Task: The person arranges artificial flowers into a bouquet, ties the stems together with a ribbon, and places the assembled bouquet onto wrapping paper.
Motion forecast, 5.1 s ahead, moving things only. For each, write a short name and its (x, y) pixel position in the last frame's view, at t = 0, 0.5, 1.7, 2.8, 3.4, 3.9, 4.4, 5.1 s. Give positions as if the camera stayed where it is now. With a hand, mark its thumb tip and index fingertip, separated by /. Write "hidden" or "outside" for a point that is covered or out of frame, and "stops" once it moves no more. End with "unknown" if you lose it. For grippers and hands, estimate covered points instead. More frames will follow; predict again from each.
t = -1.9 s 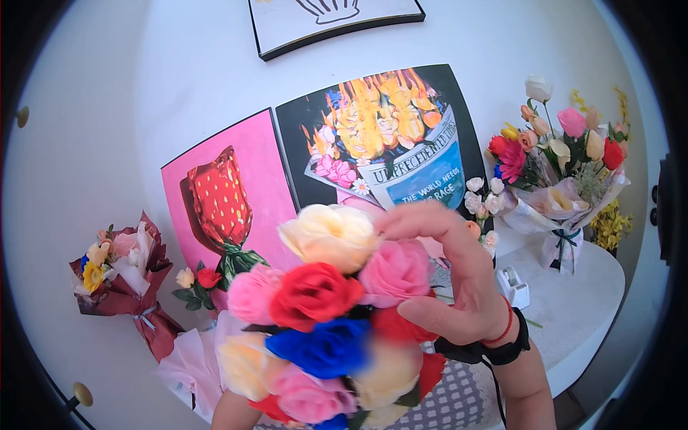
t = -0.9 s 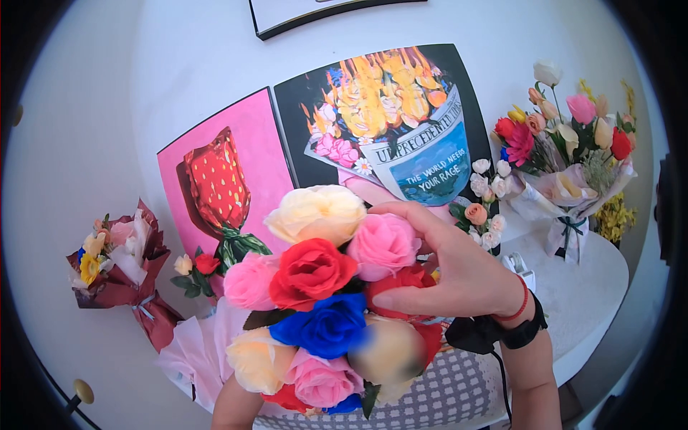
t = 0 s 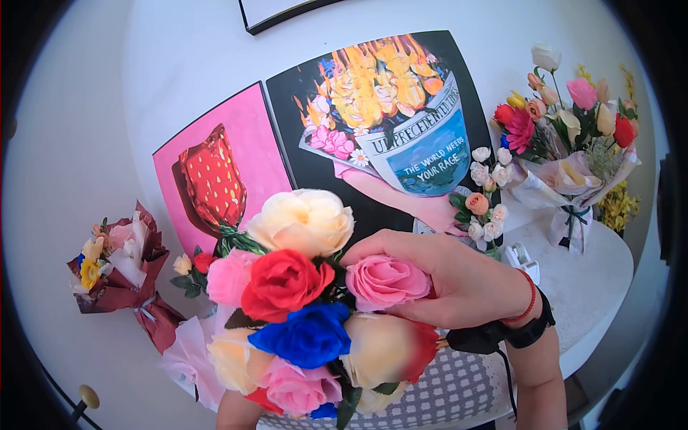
multicolored artificial rose bouquet: (317, 312) (315, 300) (362, 303) (333, 245) (316, 233) (288, 256) (291, 259) (309, 279)
left hand: (373, 282)/(380, 258) (382, 283)/(388, 258) (355, 301)/(356, 279) (320, 259)/(347, 250) (313, 247)/(322, 227) (305, 244)/(314, 227) (298, 254)/(305, 238) (327, 256)/(329, 240)
right hand: (386, 306)/(358, 265) (379, 291)/(360, 219) (382, 281)/(348, 210) (355, 320)/(339, 307) (328, 332)/(310, 311) (372, 299)/(354, 287) (374, 295)/(366, 291) (366, 310)/(339, 288)

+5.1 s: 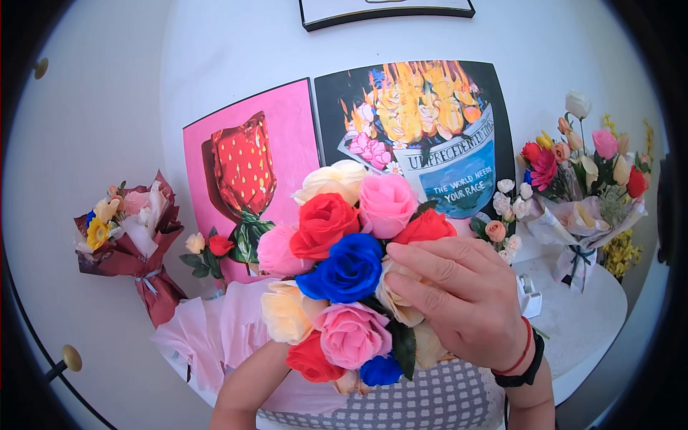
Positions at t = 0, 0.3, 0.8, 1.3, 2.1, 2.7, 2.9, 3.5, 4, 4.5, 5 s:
multicolored artificial rose bouquet: (353, 274) (355, 278) (381, 301) (384, 308) (315, 230) (316, 230) (317, 228) (326, 228) (323, 217) (338, 231) (426, 242)
left hand: (374, 255)/(376, 241) (384, 235)/(384, 222) (371, 243)/(369, 230) (379, 241)/(374, 229) (369, 246)/(360, 234) (370, 239)/(367, 248) (374, 235)/(369, 247) (390, 239)/(380, 242) (393, 253)/(384, 229) (405, 269)/(401, 247) (378, 285)/(380, 269)
right hand: (417, 305)/(402, 282) (419, 304)/(405, 283) (450, 287)/(443, 237) (429, 303)/(417, 264) (405, 265)/(417, 206) (373, 302)/(376, 267) (369, 304)/(374, 273) (375, 294)/(379, 266) (382, 283)/(383, 268) (392, 282)/(394, 267) (406, 253)/(408, 243)

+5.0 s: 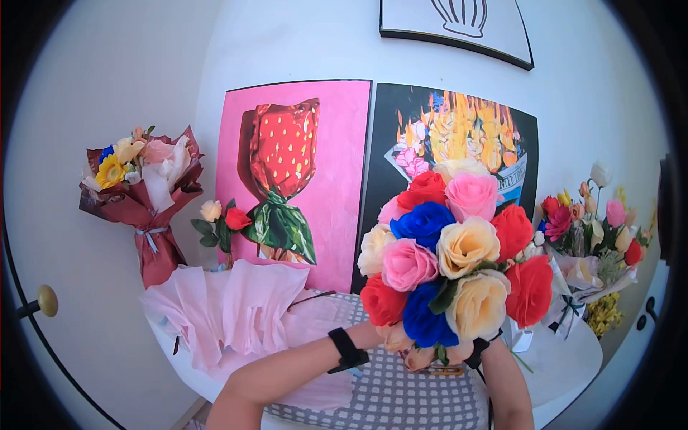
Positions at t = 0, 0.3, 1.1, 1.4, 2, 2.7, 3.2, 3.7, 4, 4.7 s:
multicolored artificial rose bouquet: (451, 263) (416, 231) (377, 242) (379, 249) (373, 254) (403, 272) (452, 256) (433, 275) (421, 280) (453, 277)
left hand: (395, 294)/(399, 279) (345, 245)/(342, 233) (396, 220)/(398, 211) (399, 221)/(402, 209) (402, 214)/(407, 194) (349, 212)/(358, 193) (382, 215)/(395, 191) (396, 238)/(399, 207) (394, 258)/(399, 232) (417, 224)/(429, 209)
right hand: (436, 269)/(439, 261) (438, 272)/(449, 275) (423, 288)/(435, 285) (421, 295)/(423, 286) (417, 301)/(419, 292) (425, 300)/(425, 290) (433, 296)/(430, 270) (441, 294)/(439, 266) (435, 292)/(436, 271) (448, 306)/(446, 289)

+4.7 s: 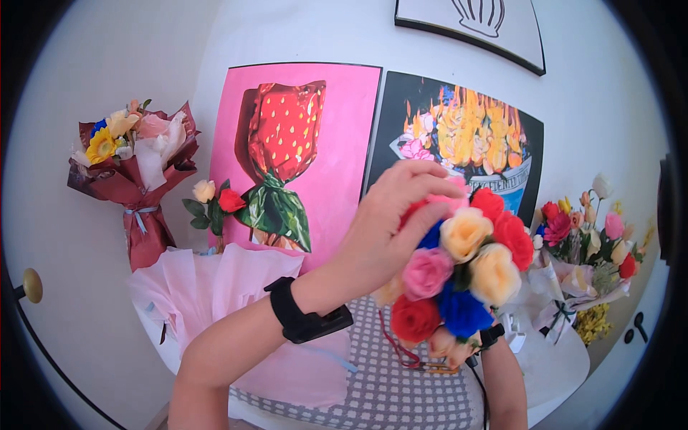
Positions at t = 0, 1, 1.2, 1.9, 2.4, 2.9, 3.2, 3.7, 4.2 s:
multicolored artificial rose bouquet: (457, 274) (479, 264) (482, 265) (474, 265) (478, 259) (470, 257) (474, 242) (469, 240) (466, 230)
left hand: (438, 218)/(451, 203) (441, 243)/(437, 239) (442, 240)/(437, 240) (430, 240)/(431, 236) (432, 297)/(439, 274) (436, 302)/(447, 265) (446, 314)/(467, 261) (441, 299)/(470, 246) (441, 274)/(483, 230)
right hand: (450, 304)/(448, 287) (470, 326)/(466, 312) (475, 325)/(470, 312) (469, 323)/(463, 311) (485, 301)/(478, 292) (480, 274)/(470, 266) (483, 276)/(474, 268) (482, 270)/(468, 265) (445, 286)/(443, 271)

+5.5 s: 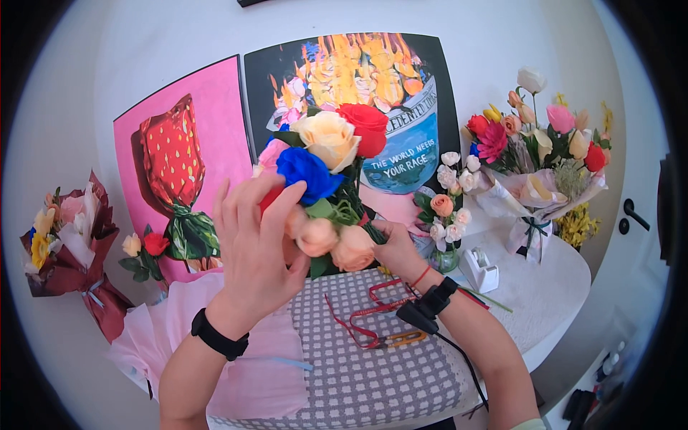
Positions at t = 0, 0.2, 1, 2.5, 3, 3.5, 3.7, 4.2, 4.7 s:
multicolored artificial rose bouquet: (328, 188) (321, 187) (314, 182) (323, 166) (336, 168) (339, 166) (339, 193) (334, 178) (331, 173)
left hand: (298, 243)/(310, 200) (293, 240)/(319, 212) (291, 223)/(302, 212) (315, 219)/(372, 191) (325, 185)/(340, 138) (331, 186)/(356, 159) (357, 183)/(376, 149) (348, 173)/(350, 136) (353, 189)/(346, 151)
right hand: (356, 242)/(358, 236) (354, 240)/(362, 235) (354, 238)/(364, 236) (348, 243)/(357, 242) (342, 246)/(347, 252) (338, 251)/(344, 252) stops

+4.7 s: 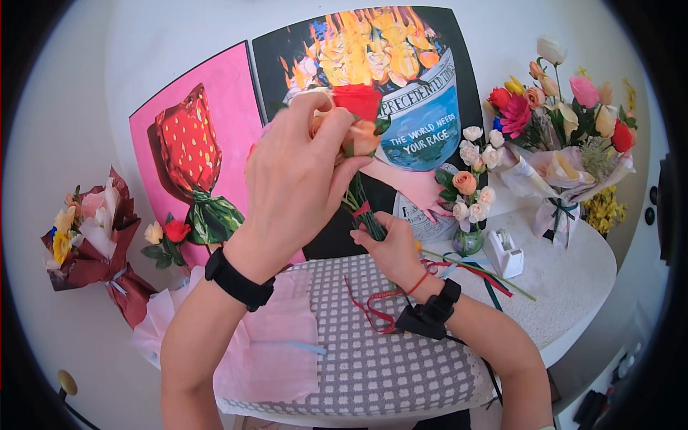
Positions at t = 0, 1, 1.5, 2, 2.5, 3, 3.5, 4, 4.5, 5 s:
multicolored artificial rose bouquet: (344, 150) (306, 238) (311, 273) (304, 281) (293, 277) (295, 264) (292, 263) (288, 259) (270, 181) (224, 183)
left hand: (358, 164)/(346, 124) (193, 299)/(187, 282) (174, 304)/(181, 288) (169, 317)/(178, 296) (317, 319)/(332, 297) (344, 287)/(354, 277) (343, 286)/(352, 279) (338, 280)/(347, 270) (324, 228)/(326, 215) (275, 189)/(288, 200)
right hand: (355, 233)/(364, 232) (352, 273)/(357, 269) (354, 306)/(353, 275) (346, 305)/(343, 278) (348, 277)/(347, 274) (366, 266)/(361, 261) (379, 301)/(379, 269) (378, 287)/(378, 270) (349, 251)/(350, 236) (356, 253)/(359, 211)

